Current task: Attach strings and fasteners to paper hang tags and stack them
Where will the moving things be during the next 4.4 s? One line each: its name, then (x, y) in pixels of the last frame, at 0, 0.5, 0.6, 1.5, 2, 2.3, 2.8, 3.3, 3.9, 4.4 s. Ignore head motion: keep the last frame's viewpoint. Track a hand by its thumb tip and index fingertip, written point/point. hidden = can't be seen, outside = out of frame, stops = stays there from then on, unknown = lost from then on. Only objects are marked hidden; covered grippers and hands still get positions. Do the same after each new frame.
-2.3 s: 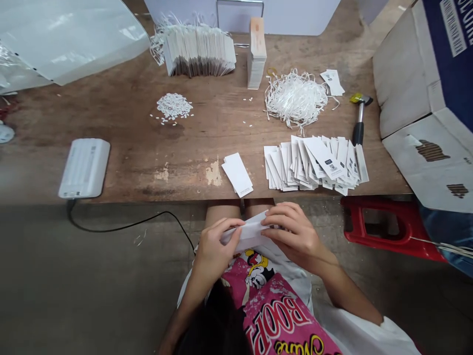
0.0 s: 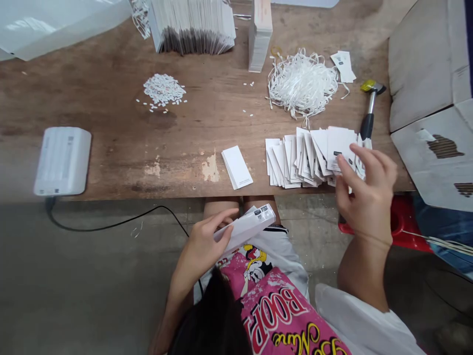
sheet of black-and-white stickers: (245, 226) (253, 232) (254, 235) (244, 216) (244, 216) (245, 216) (242, 216) (227, 254) (228, 231) (238, 228)
white paper hang tag: (237, 167) (237, 167) (237, 167) (237, 167) (237, 165) (237, 165) (236, 164) (240, 168) (345, 142) (345, 141)
left hand: (230, 225)/(238, 211) (246, 234)/(254, 225) (252, 233)/(258, 228) (233, 205)/(240, 184) (234, 205)/(241, 181) (234, 206)/(240, 180) (233, 204)/(237, 179) (226, 316)/(236, 302) (220, 246)/(227, 241) (234, 233)/(242, 228)
right hand: (338, 181)/(333, 161) (267, 231)/(258, 230) (265, 234)/(256, 233) (242, 171)/(238, 175) (242, 171)/(238, 175) (243, 170)/(236, 175) (247, 185)/(238, 173) (254, 185)/(245, 181) (345, 166)/(344, 148) (258, 232)/(244, 227)

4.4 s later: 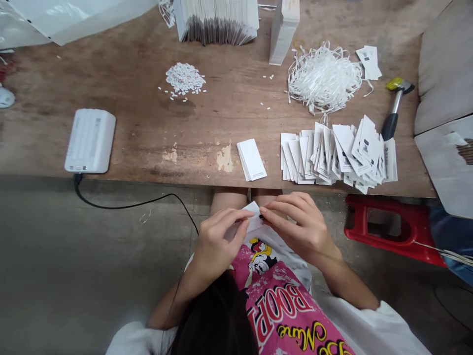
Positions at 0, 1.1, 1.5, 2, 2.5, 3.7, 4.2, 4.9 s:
sheet of black-and-white stickers: (250, 216) (249, 216) (249, 208) (250, 206) (250, 208) (242, 225) (245, 225) (248, 226)
white paper hang tag: (252, 159) (252, 159) (252, 159) (249, 157) (248, 156) (370, 139) (344, 147) (343, 148)
left hand: (246, 220)/(254, 216) (242, 206)/(254, 190) (238, 201)/(251, 176) (239, 200)/(252, 175) (239, 198)/(251, 175) (234, 211)/(231, 187) (237, 211)/(239, 192) (240, 212)/(241, 193)
right hand: (270, 221)/(257, 214) (272, 200)/(267, 201) (258, 163)/(253, 168) (256, 163)/(252, 168) (256, 169)/(245, 143) (368, 168)/(362, 154) (366, 155)/(355, 142) (401, 150)/(403, 141)

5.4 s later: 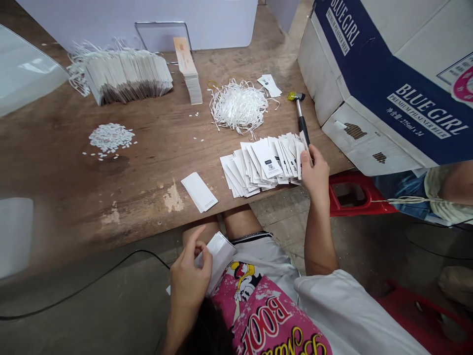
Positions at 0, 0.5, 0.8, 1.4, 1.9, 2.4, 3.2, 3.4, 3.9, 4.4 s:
sheet of black-and-white stickers: (216, 257) (218, 256) (218, 256) (223, 253) (206, 243) (186, 249) (198, 247) (194, 248) (198, 249) (202, 250)
left hand: (204, 246)/(203, 227) (205, 246)/(205, 227) (206, 245)/(206, 227) (214, 243)/(216, 227) (215, 251)/(220, 237) (213, 270)/(222, 258) (174, 264)/(158, 245) (172, 267)/(141, 258) (181, 270)/(178, 257) (185, 269)/(182, 253)
right hand: (304, 152)/(306, 146) (298, 154)/(305, 142) (301, 151)/(307, 140) (298, 178)/(290, 172) (234, 243)/(228, 239) (225, 256)/(227, 255) (226, 245)/(228, 228) (230, 242)/(234, 239) (232, 248)/(221, 238) (231, 247)/(222, 236)

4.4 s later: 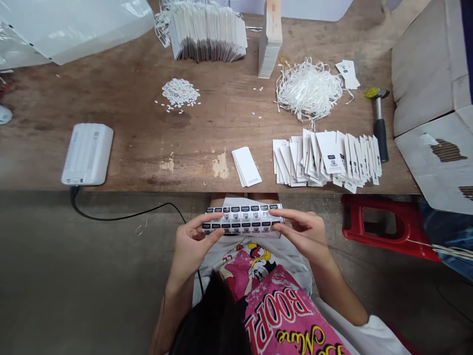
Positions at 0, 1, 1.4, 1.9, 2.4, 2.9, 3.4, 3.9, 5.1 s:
sheet of black-and-white stickers: (242, 218) (242, 231) (251, 237) (236, 214) (233, 206) (232, 210) (232, 209) (231, 210) (234, 215)
white paper hang tag: (248, 167) (248, 167) (248, 167) (248, 167) (248, 167) (248, 167) (244, 164) (245, 164) (342, 150)
left hand: (223, 229)/(220, 215) (225, 225)/(216, 222) (244, 226)/(246, 213) (249, 215)/(253, 205) (246, 204)/(250, 188) (241, 201)/(249, 184) (240, 202)/(249, 181) (240, 200)/(250, 180) (241, 209)/(242, 193)
right hand: (271, 225)/(269, 212) (268, 220)/(263, 216) (262, 225)/(258, 222) (265, 220)/(256, 219) (262, 209)/(256, 207) (249, 168)/(249, 173) (251, 170)/(248, 174) (254, 180)/(245, 164) (258, 188)/(245, 181)

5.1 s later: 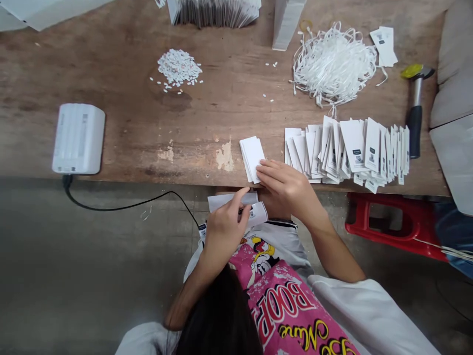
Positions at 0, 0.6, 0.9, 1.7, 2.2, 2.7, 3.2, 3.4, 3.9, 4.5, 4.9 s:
sheet of black-and-white stickers: (238, 211) (231, 209) (237, 210) (248, 208) (249, 207) (248, 207) (247, 208) (250, 208) (246, 211) (249, 210) (241, 206)
white paper hang tag: (254, 159) (254, 159) (254, 159) (253, 157) (253, 158) (254, 158) (399, 138) (351, 157) (256, 162) (379, 154) hidden
left hand: (246, 205)/(248, 188) (248, 212)/(250, 192) (247, 208)/(252, 187) (241, 200)/(254, 178) (240, 202)/(255, 175) (240, 204)/(243, 174) (238, 207)/(245, 187) (243, 207)/(252, 190) (244, 210)/(255, 195) (245, 210)/(255, 196) (253, 217)/(257, 190)
right hand: (265, 183)/(252, 176) (262, 212)/(252, 207) (266, 214)/(258, 214) (260, 168)/(256, 167) (263, 163)/(252, 152) (264, 183)/(255, 174) (402, 159)/(410, 150) (363, 168)/(368, 161) (263, 185)/(254, 176) (367, 179)/(371, 161) (266, 216)/(258, 212)

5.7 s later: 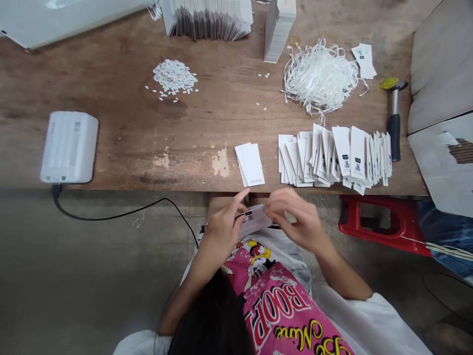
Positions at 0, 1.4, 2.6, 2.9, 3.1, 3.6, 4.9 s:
sheet of black-and-white stickers: (247, 220) (253, 210) (253, 211) stops
left hand: (244, 217)/(249, 191) (236, 209)/(252, 184) (237, 209)/(252, 183) (236, 209)/(252, 184) (237, 209)/(251, 184) (238, 208)/(252, 180) (239, 211)/(241, 181)
right hand: (267, 215)/(259, 213) (253, 169)/(252, 173) (252, 170)/(251, 174) (256, 172)/(251, 174) (256, 172)/(251, 173) (255, 172)/(251, 173) (256, 188)/(247, 177)

